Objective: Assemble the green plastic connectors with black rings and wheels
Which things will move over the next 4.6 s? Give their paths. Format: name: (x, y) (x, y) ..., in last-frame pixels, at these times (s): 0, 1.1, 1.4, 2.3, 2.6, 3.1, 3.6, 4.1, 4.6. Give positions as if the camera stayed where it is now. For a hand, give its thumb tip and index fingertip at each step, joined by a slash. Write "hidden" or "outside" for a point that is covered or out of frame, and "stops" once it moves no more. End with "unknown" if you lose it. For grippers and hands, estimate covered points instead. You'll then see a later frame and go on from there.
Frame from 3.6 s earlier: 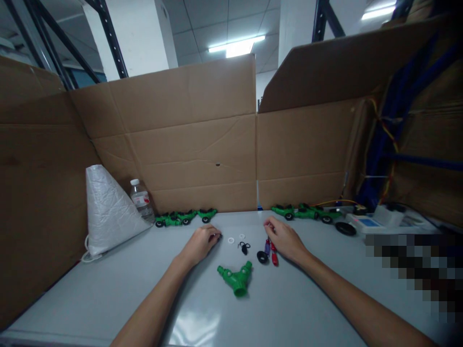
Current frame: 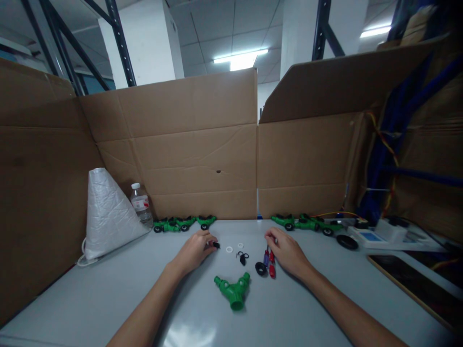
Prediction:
black plastic wheel: (260, 269) (260, 269) (260, 269) (260, 269) (264, 259) (259, 248) stops
left hand: (216, 248)/(219, 245) (219, 245)/(218, 249) (218, 243)/(218, 247) (216, 235)/(209, 249) (214, 232)/(208, 243) (214, 236)/(213, 238) (222, 251)/(217, 245) (222, 242)/(220, 239) (221, 237)/(217, 244)
right hand: (270, 239)/(269, 243) (270, 239)/(269, 242) (270, 239)/(269, 242) (256, 250)/(261, 256) (253, 264)/(261, 265) (256, 250)/(254, 252) (260, 255)/(259, 255) (259, 254)/(254, 253) (260, 253)/(254, 251)

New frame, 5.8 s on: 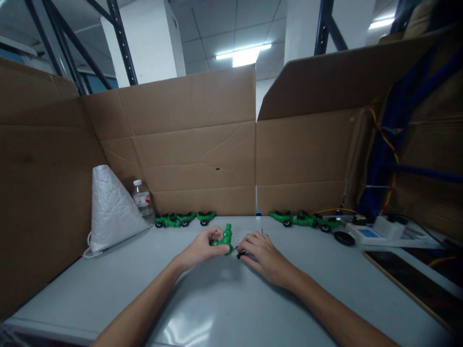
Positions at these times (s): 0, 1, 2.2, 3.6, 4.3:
green Y-shaped plastic connector: (224, 240) (225, 231) (233, 237) (231, 245) (231, 246)
small black plastic knob: (240, 254) (245, 234) (241, 239) (238, 241) (238, 241)
left hand: (232, 250)/(222, 243) (229, 237)/(222, 231) (235, 245)/(235, 237) (234, 239)/(237, 241) (234, 238)/(234, 251)
right hand: (242, 257)/(240, 256) (245, 235)/(245, 233) (243, 236)/(241, 239) (238, 243)/(240, 240) (240, 243)/(243, 247)

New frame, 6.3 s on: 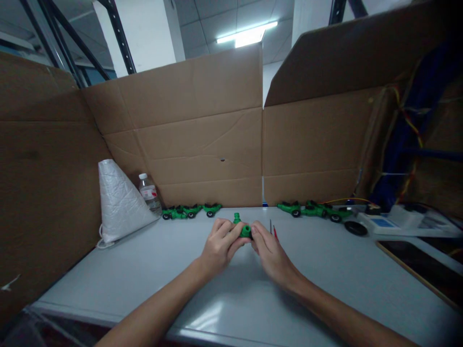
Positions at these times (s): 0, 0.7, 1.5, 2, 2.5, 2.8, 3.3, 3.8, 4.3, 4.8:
green Y-shaped plastic connector: (242, 228) (244, 237) (234, 229) (222, 217) (219, 216) (222, 220) (224, 221) (228, 225) (217, 221) (218, 222)
small black plastic knob: hidden hidden hidden hidden hidden hidden hidden (224, 217) (213, 213) (217, 214)
left hand: (248, 243)/(249, 229) (246, 229)/(245, 241) (228, 213)/(238, 220) (220, 208)/(223, 208) (218, 208)/(219, 207) (222, 210)/(224, 210) (224, 211)/(225, 212) (224, 212)/(230, 213) (213, 207)/(218, 210) (215, 207)/(218, 209)
right hand: (250, 229)/(252, 243) (251, 232)/(248, 239) (250, 228)/(251, 237) (254, 228)/(250, 228) (253, 241)/(249, 241) (253, 241)/(250, 242) (254, 241)/(254, 244) (256, 232)/(254, 235) (255, 239)/(251, 239) (244, 243)/(241, 243)

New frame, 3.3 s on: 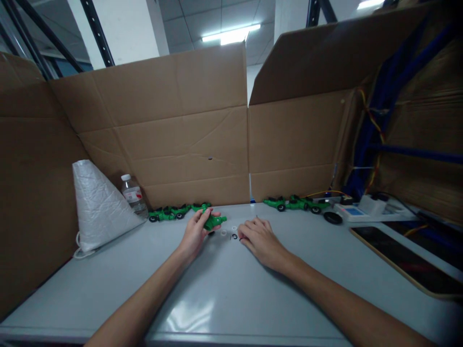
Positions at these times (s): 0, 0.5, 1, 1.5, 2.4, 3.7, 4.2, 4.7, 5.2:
green Y-shaped plastic connector: (212, 221) (216, 225) (205, 221) (206, 222) (213, 225) (220, 228) (242, 256) stops
small black plastic knob: hidden (212, 216) (202, 213) (205, 214) (212, 214) (219, 219) (240, 249) (241, 252) hidden
left hand: (212, 211)/(213, 211) (212, 212)/(218, 212) (201, 207)/(206, 210) (203, 207)/(206, 209) (212, 211)/(214, 214) (219, 216)/(215, 221) (240, 249)/(234, 245) (243, 259)/(239, 253) (238, 258)/(234, 253)
right hand: (242, 239)/(242, 241) (244, 229)/(242, 232) (243, 236)/(239, 237) (233, 241)/(230, 241) (231, 250)/(231, 247) (240, 236)/(238, 242) (243, 225)/(239, 229) (239, 229)/(240, 232) (237, 244)/(235, 252)

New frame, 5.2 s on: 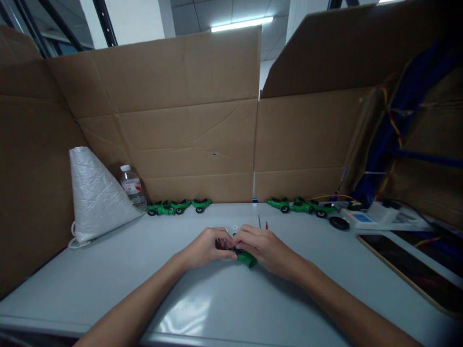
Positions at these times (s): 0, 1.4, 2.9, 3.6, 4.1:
left hand: (239, 259)/(233, 253) (237, 253)/(234, 241) (243, 251)/(242, 250) (241, 260)/(239, 252) (241, 258)/(238, 251)
right hand: (238, 244)/(236, 252) (238, 245)/(238, 251) (256, 226)/(257, 228) (235, 249)/(242, 253) (237, 246)/(242, 250)

